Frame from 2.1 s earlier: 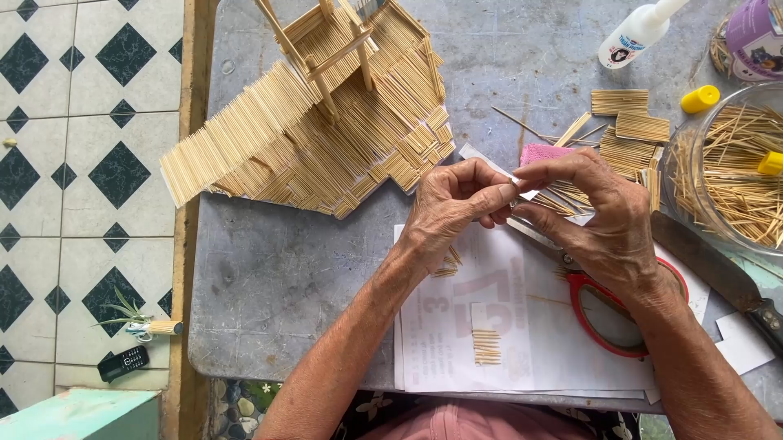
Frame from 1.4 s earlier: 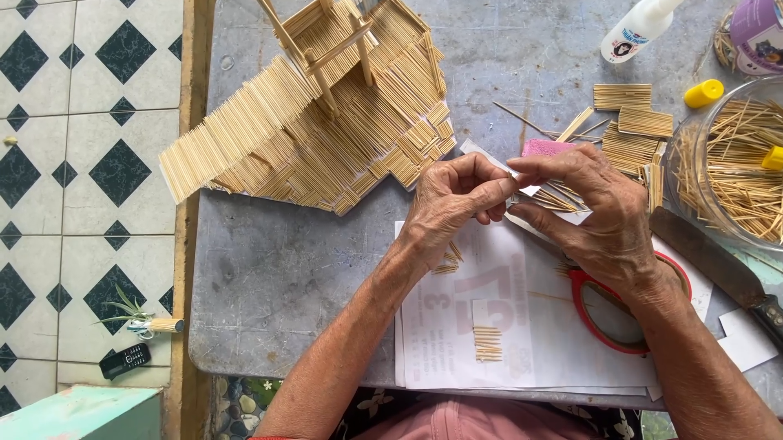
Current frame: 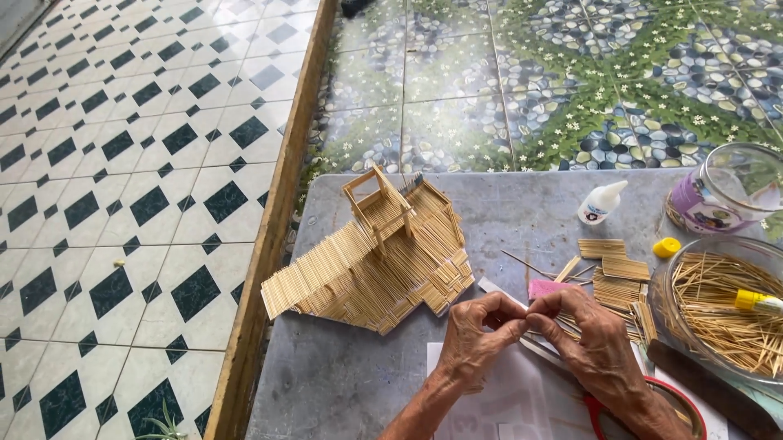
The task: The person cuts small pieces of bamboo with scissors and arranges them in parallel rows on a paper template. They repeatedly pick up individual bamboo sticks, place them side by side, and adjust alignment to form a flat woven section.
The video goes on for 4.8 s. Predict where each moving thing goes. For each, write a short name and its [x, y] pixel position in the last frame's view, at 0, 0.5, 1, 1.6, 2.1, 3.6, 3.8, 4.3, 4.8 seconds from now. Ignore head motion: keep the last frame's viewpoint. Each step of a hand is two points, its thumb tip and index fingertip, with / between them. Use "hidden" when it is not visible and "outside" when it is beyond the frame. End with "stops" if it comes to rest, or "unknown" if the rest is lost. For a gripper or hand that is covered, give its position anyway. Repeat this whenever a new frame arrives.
red-handled scissors: [597, 396] [597, 396] [596, 381] [624, 352] [570, 330] [603, 343] [607, 347] [604, 355] [604, 355]
short bamboo piece: [526, 317] [524, 312] [520, 301] [521, 301] hidden [524, 306] [528, 310] [522, 308] [500, 355]
left hand: [534, 320]/[527, 320] [519, 316]/[522, 314] [515, 305]/[516, 302] [516, 306]/[516, 304] [518, 312]/[519, 302] [518, 310]/[519, 306] [522, 315]/[522, 311] [521, 313]/[518, 313] [455, 274]/[467, 277]
right hand: [530, 321]/[535, 316] [625, 330]/[618, 312] [622, 439]/[628, 393] [613, 392]/[641, 349] [556, 381]/[581, 325] [609, 372]/[628, 348] [613, 384]/[635, 353] [521, 307]/[529, 304] [514, 348]/[512, 350]

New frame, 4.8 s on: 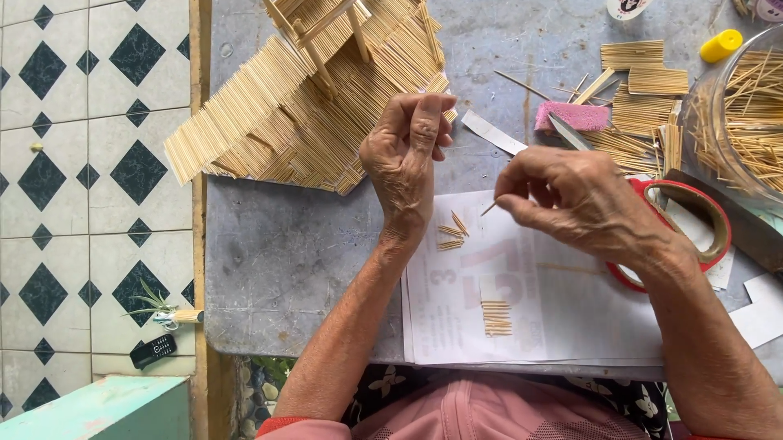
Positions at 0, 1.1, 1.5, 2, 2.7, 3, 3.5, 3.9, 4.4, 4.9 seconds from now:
short bamboo piece: [489, 209] [455, 221] [461, 224] stops
left hand: [431, 99]/[449, 106] [441, 109]/[458, 118] [454, 110]/[467, 116] [462, 114]/[475, 121] [470, 129]/[473, 140] [470, 135]/[465, 147] [467, 156]/[454, 180] [433, 171]/[423, 188] [472, 151]/[448, 179] [498, 138]/[487, 149]
right hand: [508, 199]/[506, 202] [460, 232]/[468, 226] [517, 190]/[523, 180] [552, 326]/[538, 308] [470, 432]/[497, 422] [475, 406]/[484, 379] [470, 388]/[469, 388] [470, 438]/[471, 415] [480, 385]/[491, 367] outside/[478, 407]

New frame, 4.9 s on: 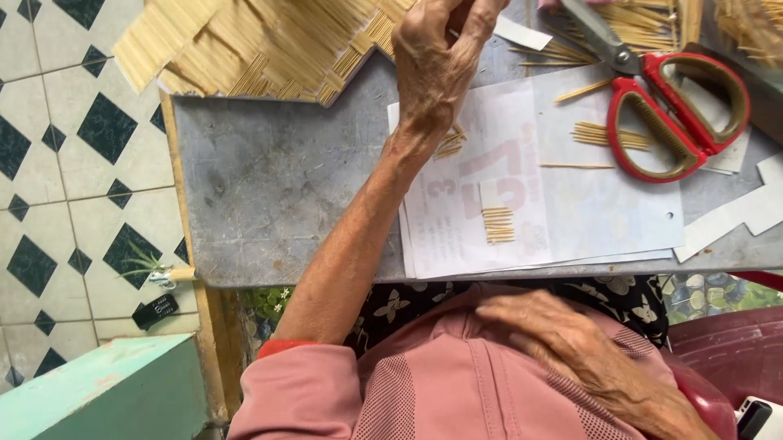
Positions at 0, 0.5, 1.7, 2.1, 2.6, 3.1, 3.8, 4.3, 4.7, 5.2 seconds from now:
red-handled scissors: [636, 71] [636, 71] [637, 61] [705, 66] [699, 72] stops
white paper strip: [521, 33] [521, 33] [521, 33] [521, 33] [521, 33] [521, 33] [493, 14] [491, 7] [486, 26] [486, 26]
left hand: outside/[479, 19] outside/[470, 22] outside outside outside outside outside outside outside outside/[449, 7]
right hand: [521, 341]/[479, 312] [501, 348]/[477, 338] [655, 130]/[705, 80] [714, 133]/[753, 110] [678, 94]/[692, 80] [565, 49]/[579, 31] [523, 30]/[531, 15] [503, 71]/[511, 57] [527, 184]/[526, 177] [525, 213]/[519, 210]

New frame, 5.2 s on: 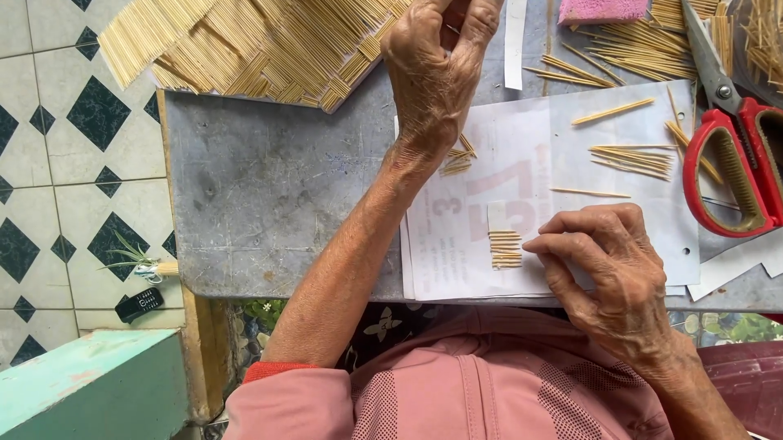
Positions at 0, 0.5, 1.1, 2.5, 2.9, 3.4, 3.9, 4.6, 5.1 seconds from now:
long bamboo toothpick: [591, 193] [591, 193] [581, 190] [528, 253] stops
left hand: outside/[474, 21] [542, 76]/[518, 107] [481, 280]/[474, 274] [501, 301]/[498, 268] [501, 302]/[499, 265] [501, 301]/[496, 263] [501, 301]/[496, 263] [501, 301]/[493, 257] [503, 301]/[493, 252]
right hand: [539, 245]/[533, 242] [586, 222]/[592, 212] [603, 194]/[616, 196] [538, 250]/[536, 244] stops

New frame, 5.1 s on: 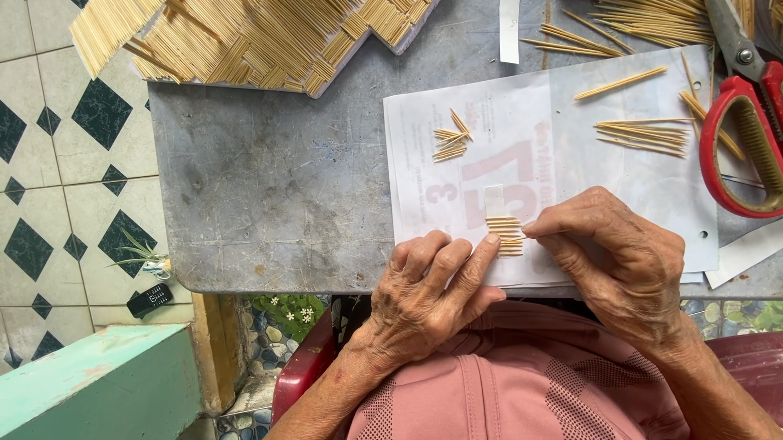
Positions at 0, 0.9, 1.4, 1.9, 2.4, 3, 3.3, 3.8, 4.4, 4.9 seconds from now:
long bamboo toothpick: [526, 236] [527, 235] [527, 233] [553, 211] [562, 155] stops
short bamboo piece: hidden hidden hidden hidden hidden hidden hidden hidden [443, 142] [471, 143]
left hand: [503, 292]/[491, 240] [502, 289]/[492, 241] [502, 287]/[491, 241] [504, 287]/[493, 242] [515, 313]/[497, 240] [527, 320]/[500, 223] [525, 319]/[500, 225] [524, 323]/[499, 231] [527, 326]/[497, 234] [523, 334]/[492, 239]
right hand: [542, 231]/[533, 227] [545, 227]/[534, 227] [545, 228]/[534, 227] [568, 220]/[557, 217] [674, 264]/[635, 249] unknown

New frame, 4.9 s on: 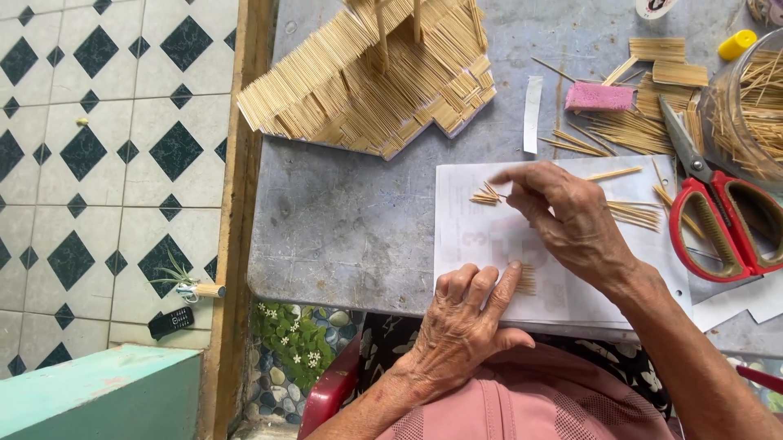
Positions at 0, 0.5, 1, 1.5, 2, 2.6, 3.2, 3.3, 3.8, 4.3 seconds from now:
short bamboo piece: [503, 197] [514, 226] [523, 250] [529, 253] [532, 258] [527, 253] stops
left hand: [537, 341]/[515, 267] [527, 328]/[515, 274] [514, 287]/[515, 273] [527, 294]/[517, 272] [534, 325]/[512, 278] [537, 323]/[512, 253] [531, 307]/[512, 248] stops
right hand: [510, 198]/[497, 177] [523, 247]/[525, 245] [541, 251]/[534, 245] [547, 247]/[547, 249] [552, 259]/[554, 259] [537, 251]/[542, 250] [540, 248]/[541, 249] [539, 247]/[540, 249] [536, 249]/[539, 247] [550, 248]/[548, 247]

